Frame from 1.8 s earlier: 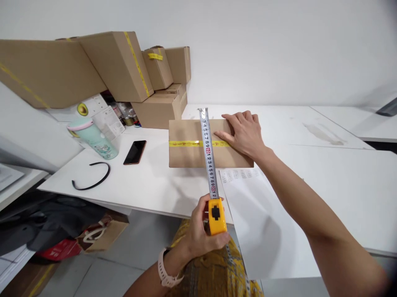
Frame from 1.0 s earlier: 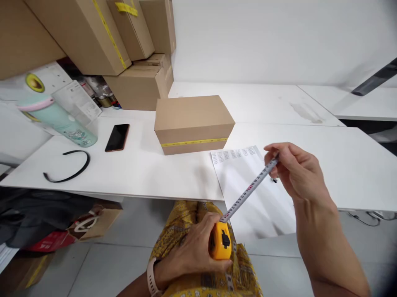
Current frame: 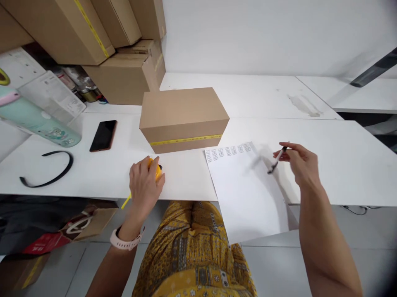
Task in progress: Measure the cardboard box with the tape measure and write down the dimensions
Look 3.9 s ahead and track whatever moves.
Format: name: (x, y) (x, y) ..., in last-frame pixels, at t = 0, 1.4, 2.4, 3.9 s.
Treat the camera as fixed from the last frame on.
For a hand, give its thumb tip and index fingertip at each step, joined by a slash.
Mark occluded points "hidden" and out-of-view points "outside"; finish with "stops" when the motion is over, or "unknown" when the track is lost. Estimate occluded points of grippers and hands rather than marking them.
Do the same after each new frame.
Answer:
black and white pen: (277, 160) (254, 147) stops
left hand: (164, 172)/(161, 159) (231, 182)/(226, 166) stops
right hand: (284, 150)/(278, 145) (223, 149)/(231, 156) stops

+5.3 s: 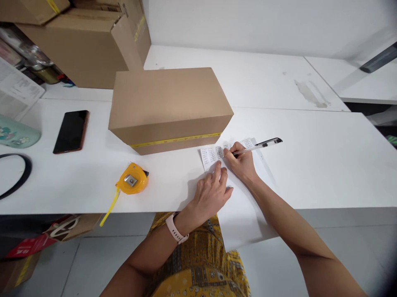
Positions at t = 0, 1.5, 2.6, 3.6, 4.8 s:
yellow tape measure: (133, 179) (133, 179) (181, 214) (40, 104) (158, 232)
black and white pen: (257, 147) (258, 147) (311, 188) stops
left hand: (230, 186)/(224, 170) (230, 187)/(225, 170) (187, 223)/(179, 187) (47, 83)/(77, 92) (153, 262)/(174, 198)
right hand: (224, 150)/(232, 157) (226, 149)/(234, 157) (220, 202)/(205, 192) (222, 83)/(227, 90) (185, 48)/(202, 65)

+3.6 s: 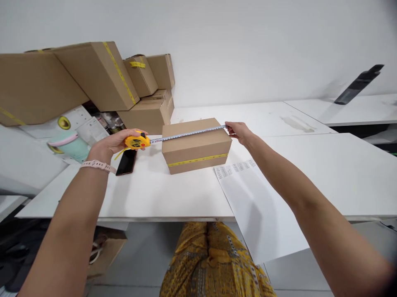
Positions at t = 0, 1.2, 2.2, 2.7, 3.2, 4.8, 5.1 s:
yellow tape measure: (137, 141) (196, 206) (216, 173) (164, 181) (163, 158) (201, 216) (212, 236)
left hand: (143, 132)/(148, 136) (201, 195)/(204, 184) (220, 157)/(219, 164) (170, 174)/(164, 171) (175, 153)/(167, 149) (215, 227)/(205, 201) (221, 255)/(217, 222)
right hand: (224, 124)/(228, 128) (203, 113)/(212, 118) (192, 118)/(198, 121) (227, 123)/(221, 125) unknown

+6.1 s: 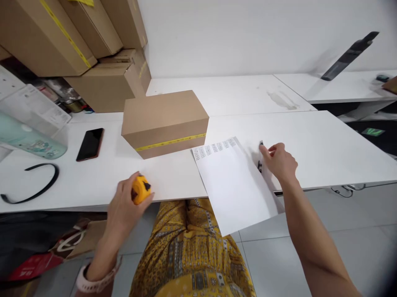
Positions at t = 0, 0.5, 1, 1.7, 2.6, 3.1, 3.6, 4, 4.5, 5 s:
yellow tape measure: (140, 190) (126, 177) stops
black and white pen: (261, 157) (263, 151) (274, 144) (265, 143) (267, 143) (265, 142) (257, 144) (267, 137) (266, 136) (230, 145)
left hand: (151, 191)/(138, 173) (163, 178)/(164, 164) (207, 213)/(221, 181) (210, 206)/(214, 172) unknown
right hand: (262, 147)/(269, 152) (265, 145)/(259, 143) (260, 137)/(265, 140) (251, 131)/(247, 142) (249, 133)/(246, 142) (246, 133)/(244, 142) (240, 138)/(242, 138) (246, 138)/(248, 140) (244, 139)/(247, 141) (210, 150)/(212, 152)

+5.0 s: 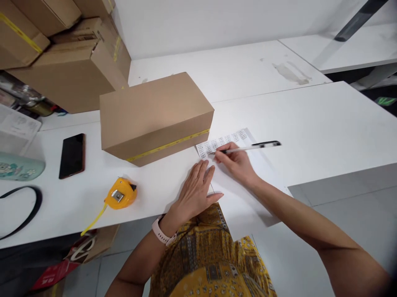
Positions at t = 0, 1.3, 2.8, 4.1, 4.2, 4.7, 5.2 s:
black and white pen: (247, 148) (230, 151) (231, 149) stops
left hand: (222, 194)/(214, 168) (215, 186)/(209, 171) stops
right hand: (217, 151)/(219, 151) (203, 157)/(211, 160) (206, 156)/(213, 159) stops

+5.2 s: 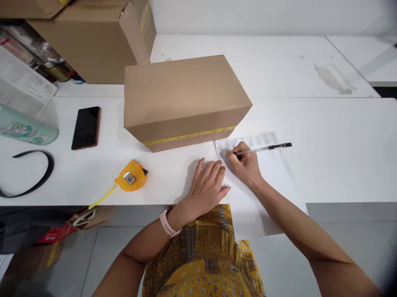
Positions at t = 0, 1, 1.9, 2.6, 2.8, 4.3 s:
yellow tape measure: (131, 176) (131, 176) (131, 176) (131, 176) (134, 177) (89, 89)
black and white pen: (259, 149) (261, 148) (260, 148) (321, 154) (316, 159) (347, 157)
left hand: (230, 185)/(226, 169) (229, 185)/(229, 168) (229, 185)/(229, 169) (200, 183)/(203, 173) (148, 181)/(130, 168) unknown
right hand: (227, 152)/(235, 157) (229, 152)/(236, 156) (230, 152)/(237, 156) (309, 136)/(299, 135) (318, 147)/(319, 153) (232, 69)/(236, 85)

